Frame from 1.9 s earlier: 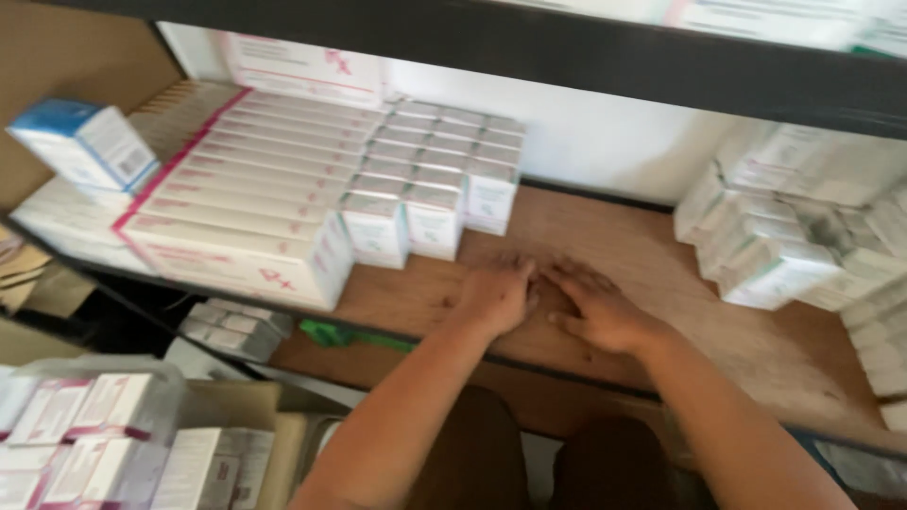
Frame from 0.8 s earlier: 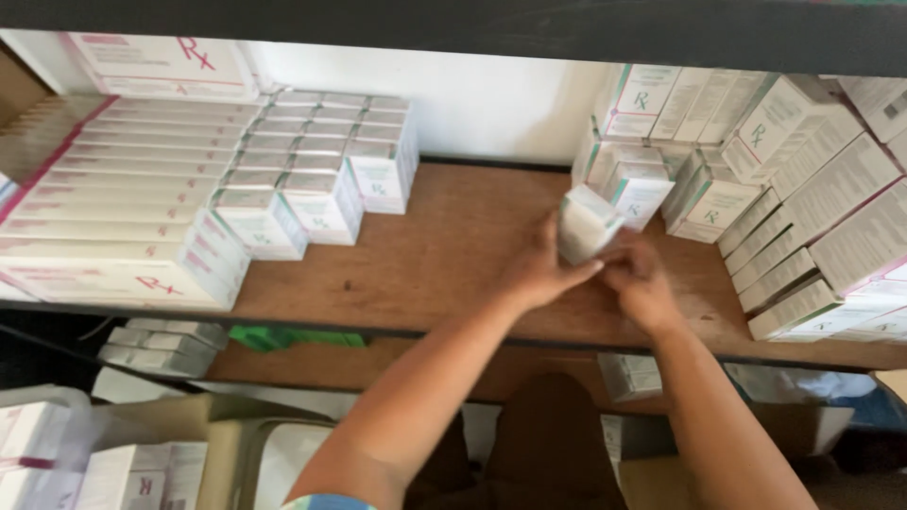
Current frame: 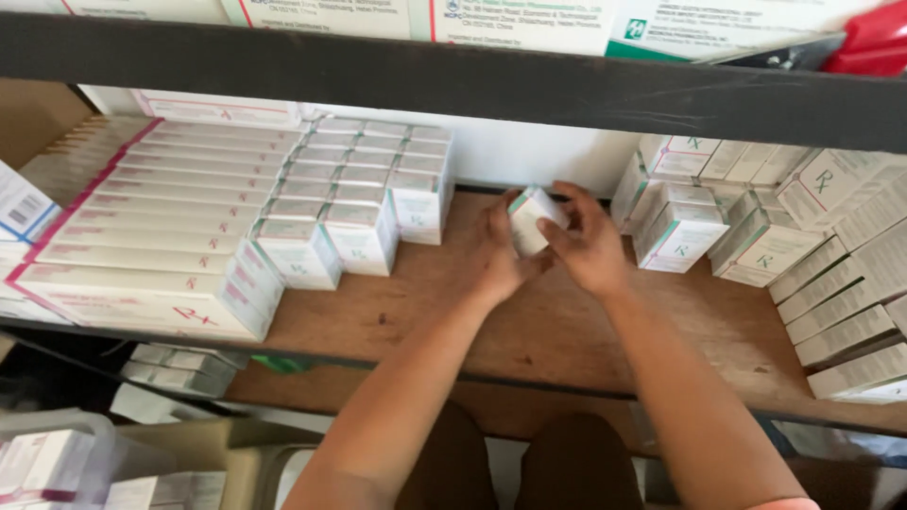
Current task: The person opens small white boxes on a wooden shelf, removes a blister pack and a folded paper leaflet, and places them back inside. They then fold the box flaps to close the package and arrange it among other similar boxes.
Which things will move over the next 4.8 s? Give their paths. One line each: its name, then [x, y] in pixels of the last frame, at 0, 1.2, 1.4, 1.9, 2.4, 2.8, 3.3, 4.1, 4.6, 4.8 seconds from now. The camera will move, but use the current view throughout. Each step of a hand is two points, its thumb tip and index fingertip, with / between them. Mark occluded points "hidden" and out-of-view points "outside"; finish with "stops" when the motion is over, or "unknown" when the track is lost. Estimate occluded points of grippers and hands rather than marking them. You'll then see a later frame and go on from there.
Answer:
small white Rx box with green stripe: [534, 221] [520, 250] [525, 252] [517, 242] [520, 236] [521, 229] [498, 220] stops
white plastic blister tray: hidden hidden hidden hidden hidden [583, 200] [559, 238] [520, 216] [533, 227] [535, 230]
small glass vial with blue cap: hidden hidden hidden hidden hidden [572, 214] [560, 249] [533, 238] [554, 229] [534, 246]
left hand: [555, 258]/[512, 192] [508, 256]/[523, 216] [520, 263]/[524, 217] [505, 248]/[513, 207] [523, 257]/[511, 197] [523, 258]/[507, 191] [530, 232]/[540, 233] [504, 215]/[507, 222] [517, 223]/[518, 233] [517, 222]/[520, 235]
right hand: [547, 225]/[562, 188] [533, 263]/[536, 217] [561, 250]/[550, 212] [544, 259]/[533, 241] [530, 256]/[536, 249] [612, 205]/[607, 207] [600, 214]/[588, 220] [537, 250]/[540, 240] [570, 223]/[581, 214] [546, 235]/[553, 226]

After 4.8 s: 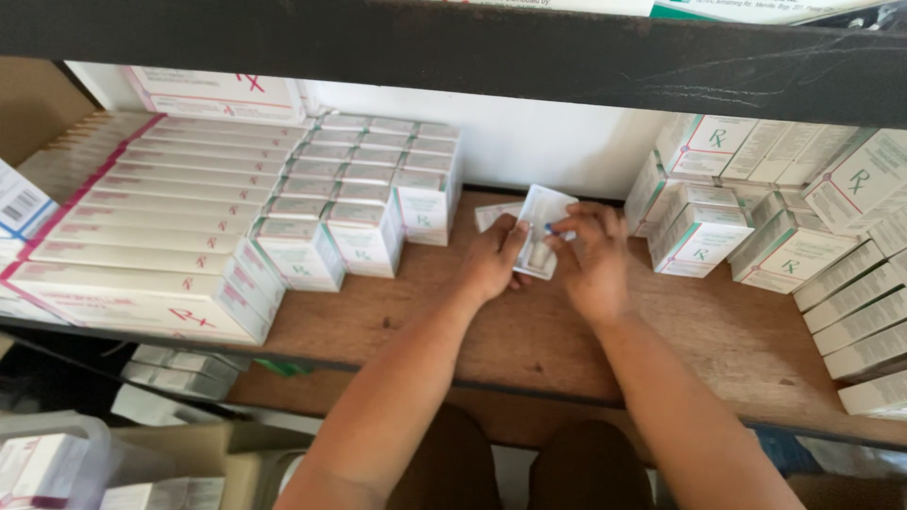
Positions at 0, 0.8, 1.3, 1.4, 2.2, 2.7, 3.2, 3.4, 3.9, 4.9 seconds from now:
small white Rx box with green stripe: [497, 217] [497, 217] [497, 217] [497, 217] [533, 232] [541, 244] [529, 225] [527, 227] [544, 240] [538, 231]
white plastic blister tray: [544, 231] [545, 265] [545, 262] [545, 262] [614, 207] [613, 216] [596, 228] [593, 230] [595, 237] hidden
small glass vial with blue cap: [543, 248] [545, 274] [547, 271] [547, 271] [603, 213] [599, 223] [583, 235] [580, 237] [582, 248] hidden
left hand: [525, 223]/[528, 236] [536, 237]/[534, 248] [532, 235]/[533, 242] [547, 252]/[536, 248] [536, 264]/[509, 194] [532, 279]/[531, 213] [514, 248]/[514, 196] [511, 248]/[516, 196] [534, 267]/[532, 208] [543, 264]/[513, 210]
right hand: [556, 237]/[563, 226] [562, 240]/[555, 222] [566, 237]/[562, 226] [565, 241]/[561, 226] [633, 201]/[650, 210] [631, 202]/[647, 205] [610, 212]/[622, 210] [612, 213]/[620, 210] [595, 217]/[606, 211] [569, 231]/[582, 218]

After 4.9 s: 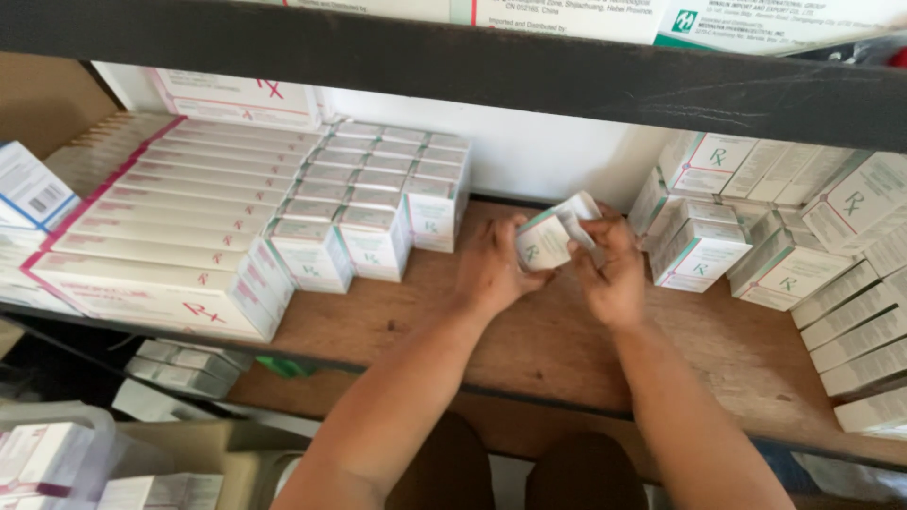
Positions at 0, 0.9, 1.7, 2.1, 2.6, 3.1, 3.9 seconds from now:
small white Rx box with green stripe: [547, 238] [548, 243] [551, 250] [554, 258] [554, 259] [556, 262] [553, 270]
left hand: [549, 272]/[521, 219] [551, 269]/[534, 202] [552, 260]/[539, 209] [556, 262]/[545, 233] [549, 249]/[522, 227] [557, 255]/[545, 221] [544, 243]/[536, 228]
right hand: [575, 241]/[588, 229] [559, 258]/[569, 231] [558, 244]/[593, 210] [576, 230]/[578, 232] [577, 233]/[575, 231] [577, 232]/[583, 229] [568, 240]/[578, 236]

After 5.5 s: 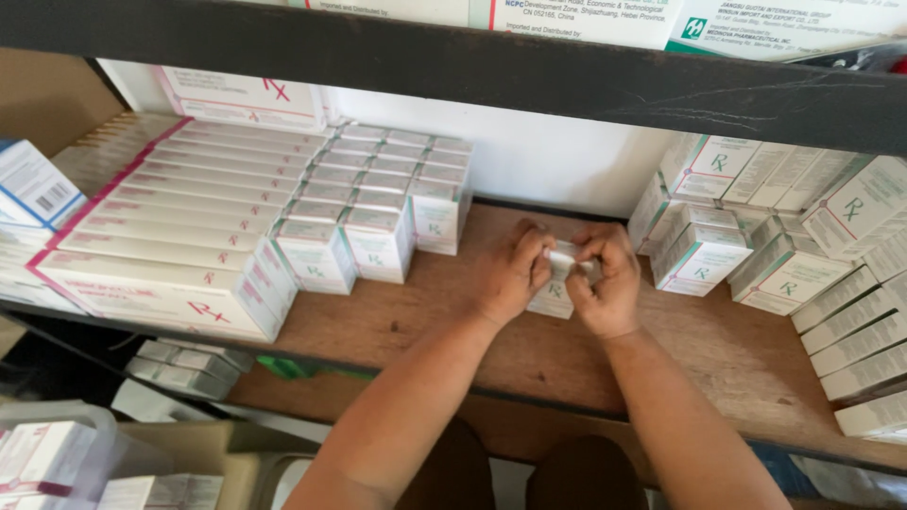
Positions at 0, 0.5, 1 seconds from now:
right hand: [579, 266]/[585, 256] [576, 263]/[595, 231] [568, 272]/[574, 262]

